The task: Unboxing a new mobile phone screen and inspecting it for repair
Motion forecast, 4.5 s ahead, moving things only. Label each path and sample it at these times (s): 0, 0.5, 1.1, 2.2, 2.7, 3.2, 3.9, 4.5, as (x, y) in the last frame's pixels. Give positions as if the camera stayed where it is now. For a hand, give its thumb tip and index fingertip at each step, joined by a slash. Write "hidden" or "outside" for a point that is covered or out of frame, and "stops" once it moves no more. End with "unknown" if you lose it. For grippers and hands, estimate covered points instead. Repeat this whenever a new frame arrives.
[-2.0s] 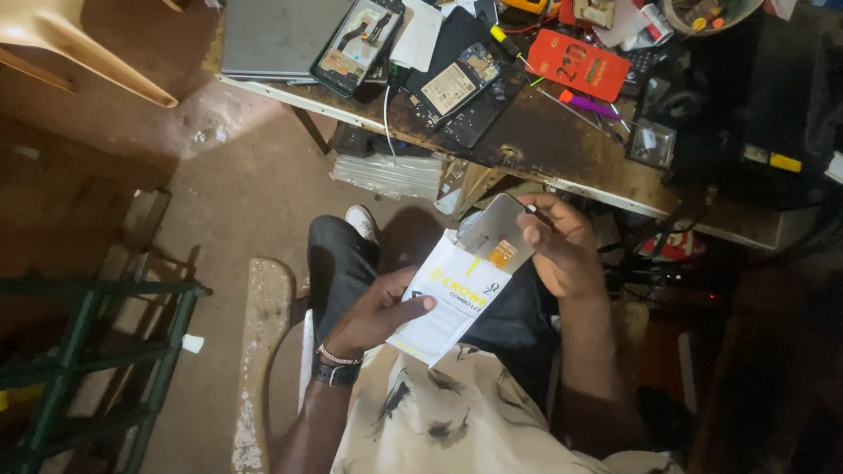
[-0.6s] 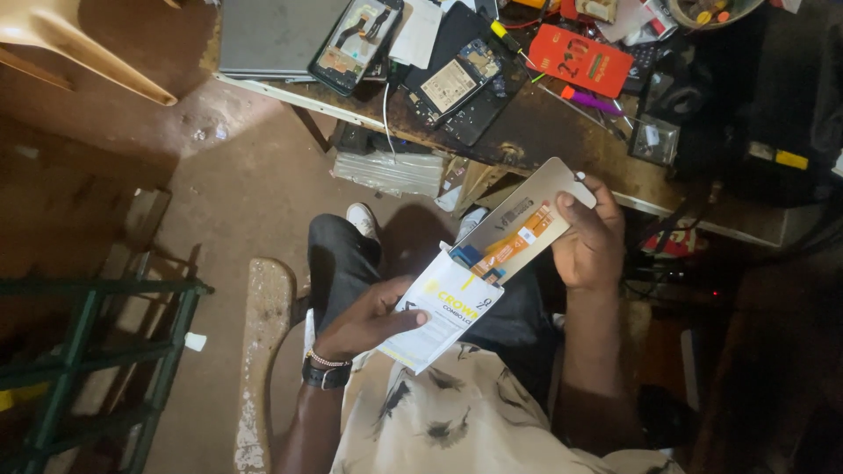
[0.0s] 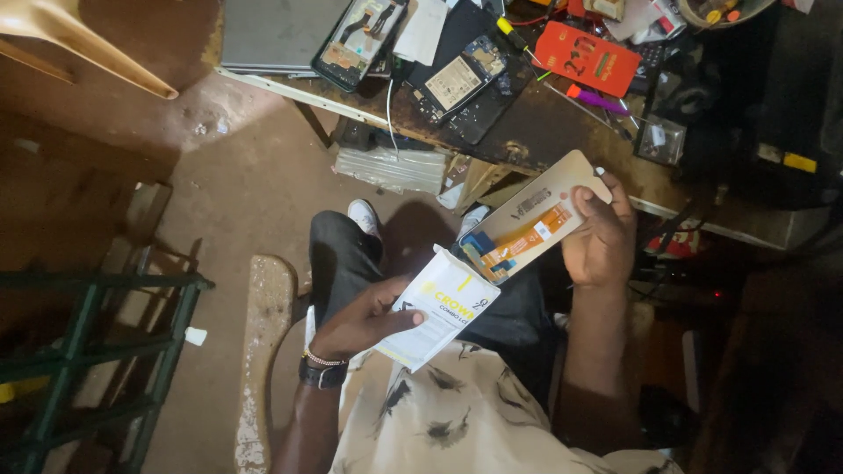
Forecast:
white Crown screen packaging sleeve: (435, 309) (426, 309) (336, 248) outside stops
new phone screen with orange cable and blue tape: (532, 219) (553, 221) (562, 228) (569, 174) (527, 187) (493, 199) (449, 190) (429, 189)
old worn phone screen with orange cable: (605, 7) (605, 7) (605, 7) (605, 7) (605, 7) (605, 7) (605, 7) outside
left hand: (430, 315)/(442, 306) (422, 312)/(430, 303) (329, 261)/(325, 253) outside (491, 233)/(492, 158) (479, 239)/(471, 210) (454, 215)/(453, 195) (436, 212)/(436, 195)
right hand: (581, 193)/(595, 180) (601, 193)/(614, 183) (609, 203)/(619, 197) (620, 155)/(627, 149) (561, 161)/(567, 148) (513, 159)/(515, 148) (620, 0)/(615, 1) (595, 4)/outside

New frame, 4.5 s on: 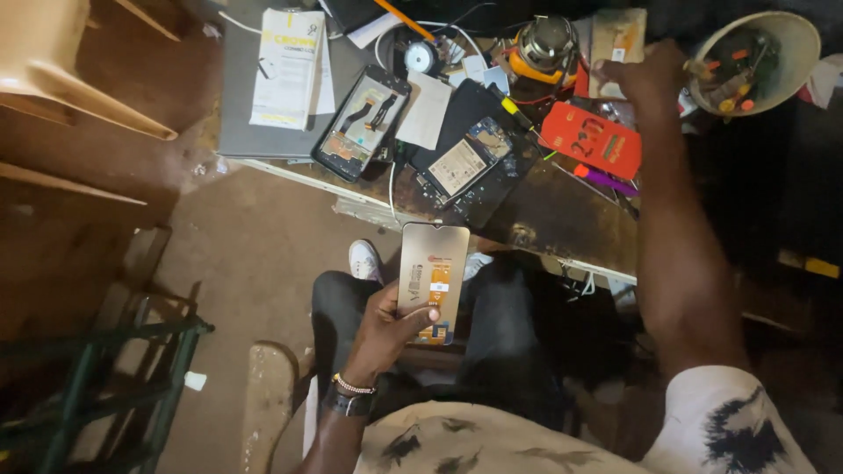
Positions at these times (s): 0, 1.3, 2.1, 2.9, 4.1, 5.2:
new phone screen with orange cable and blue tape: (431, 283) (434, 322) (436, 323) (437, 326) (413, 326) (467, 353)
old worn phone screen with orange cable: (616, 53) (518, 304) (512, 321) (515, 317) (535, 337) (509, 323)
left hand: (438, 311)/(437, 286) (457, 357)/(442, 318) (442, 347)/(441, 314) (448, 350)/(445, 322) (411, 358)/(417, 306) (451, 360)/(444, 332)
right hand: (597, 70)/(638, 52) (525, 319)/(533, 285) (515, 332)/(523, 303) (521, 329)/(527, 301) (544, 347)/(530, 305) (520, 320)/(504, 299)

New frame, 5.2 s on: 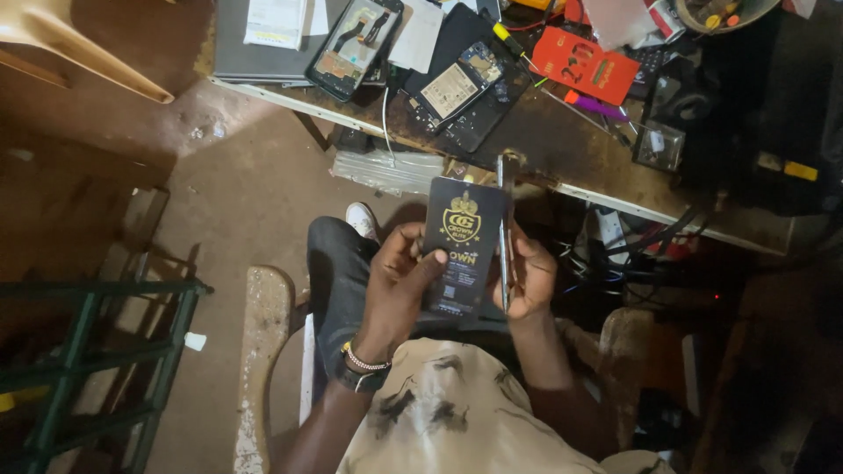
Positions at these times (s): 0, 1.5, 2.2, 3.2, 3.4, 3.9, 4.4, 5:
new phone screen with orange cable and blue tape: (462, 248) (441, 261) (427, 254) (434, 240) (431, 239) stops
old worn phone screen with orange cable: (503, 234) (490, 247) (521, 234) (522, 227) (519, 228) (512, 230) (508, 230) (503, 228)
left hand: (447, 253)/(440, 230) (432, 244)/(445, 227) (394, 240)/(459, 231) (450, 271)/(428, 218) (444, 263)/(426, 221) (442, 264)/(428, 226) (441, 263)/(426, 224) (444, 261)/(426, 218)
right hand: (514, 235)/(499, 215) (499, 262)/(489, 220) (531, 248)/(532, 228) (530, 235)/(532, 214) (528, 235)/(529, 214) (519, 240)/(522, 218) (516, 239)/(520, 219) (509, 234)/(512, 214)

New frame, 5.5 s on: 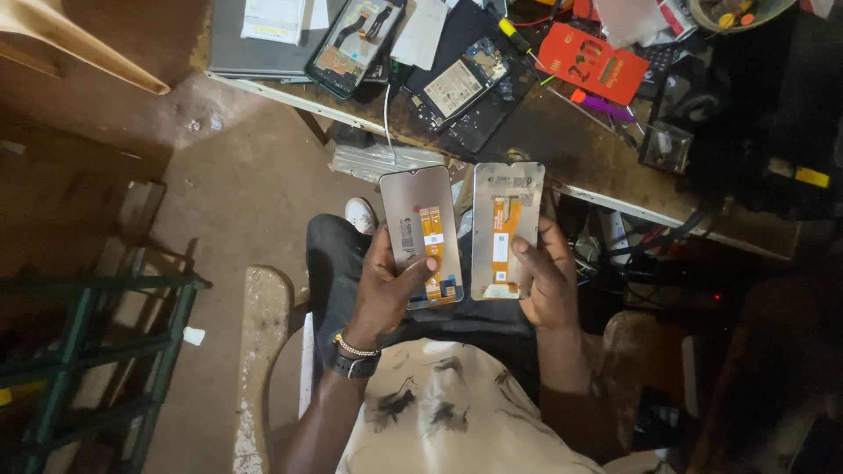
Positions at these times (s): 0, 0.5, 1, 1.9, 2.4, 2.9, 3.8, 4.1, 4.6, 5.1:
new phone screen with orange cable and blue tape: (421, 237) (418, 239) (373, 258) (174, 290) (265, 288) (348, 243) (361, 201) (361, 209) (386, 240) (387, 244)
old worn phone screen with orange cable: (506, 230) (502, 232) (461, 226) (331, 260) (380, 210) (523, 196) outside outside stops
left hand: (439, 264)/(419, 222) (438, 266)/(419, 228) (389, 269)/(358, 232) (169, 308)/(175, 259) (272, 299)/(251, 266) (374, 258)/(348, 223) (372, 208)/(359, 188) (372, 216)/(359, 191) (390, 247)/(380, 220) (353, 241)/(367, 212)
right hand: (516, 238)/(517, 217) (512, 238)/(514, 217) (476, 231)/(474, 204) (348, 260)/(360, 225) (396, 207)/(388, 183) (536, 198)/(537, 178) (609, 2)/outside (539, 124)/(525, 136) (436, 267)/(426, 241) (409, 284)/(410, 248)

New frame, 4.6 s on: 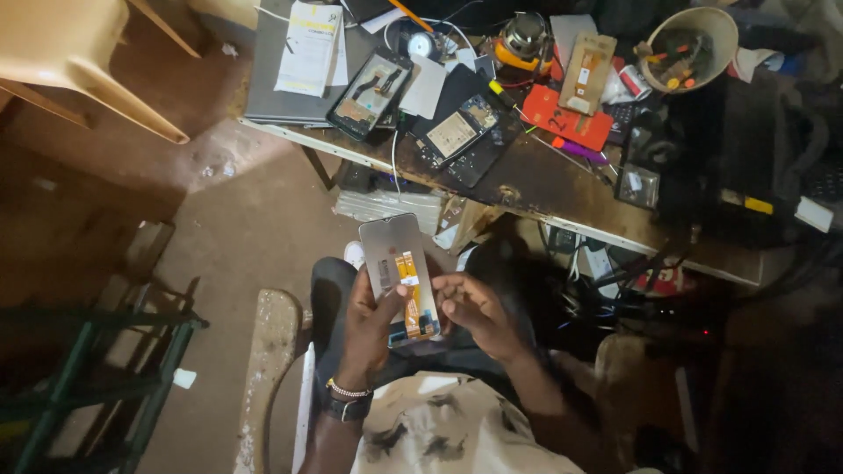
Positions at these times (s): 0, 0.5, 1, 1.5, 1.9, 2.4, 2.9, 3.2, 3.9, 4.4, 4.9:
new phone screen with orange cable and blue tape: (399, 279) (400, 283) (410, 285) (406, 279) (409, 278) (425, 272) stops
left hand: (405, 285)/(394, 261) (370, 280)/(381, 255) (364, 281)/(392, 263) (342, 267)/(394, 248) (347, 264)/(400, 245) (422, 277)/(425, 257) (434, 277)/(423, 258) (435, 277)/(423, 255) (438, 269)/(425, 249) stops
right hand: (445, 305)/(434, 282) (421, 319)/(420, 287) (431, 293)/(425, 288) (425, 301)/(416, 284) (421, 301)/(417, 279) (430, 297)/(434, 279) (431, 295)/(435, 279) (433, 291)/(434, 279) (444, 275)/(435, 278) (459, 260)/(460, 233) (449, 263)/(440, 239)

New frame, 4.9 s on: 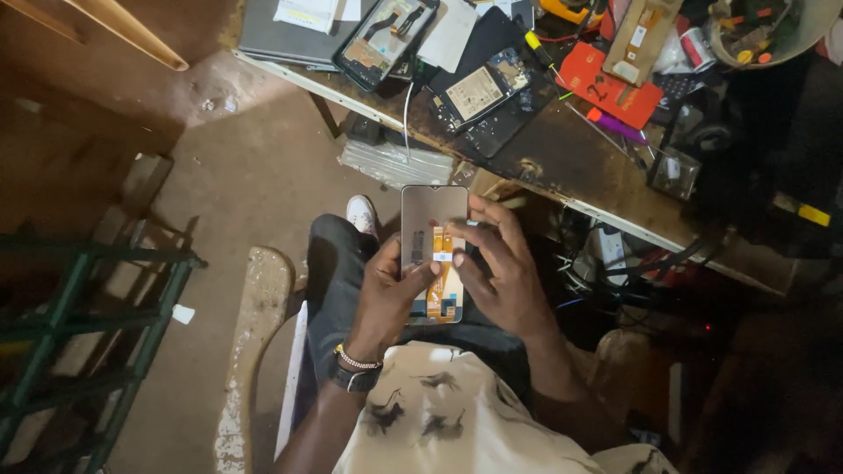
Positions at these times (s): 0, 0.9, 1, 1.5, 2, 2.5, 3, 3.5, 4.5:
new phone screen with orange cable and blue tape: (433, 254) (434, 255) (433, 256) (428, 251) (428, 226) (435, 201) (427, 211) (420, 221) (412, 240)
left hand: (443, 263)/(436, 236) (445, 265)/(437, 236) (445, 265)/(437, 236) (432, 256)/(427, 230) (442, 241)/(428, 214) (416, 195)/(428, 187) (375, 203)/(415, 196) (370, 212)/(410, 200) (397, 234)/(411, 216)
right hand: (456, 253)/(449, 226) (448, 259)/(451, 219) (448, 259)/(453, 218) (470, 254)/(475, 223) (469, 228)/(467, 210) (471, 209)/(469, 200) (461, 220)/(459, 216) (459, 234)/(458, 229) (423, 260)/(433, 223)

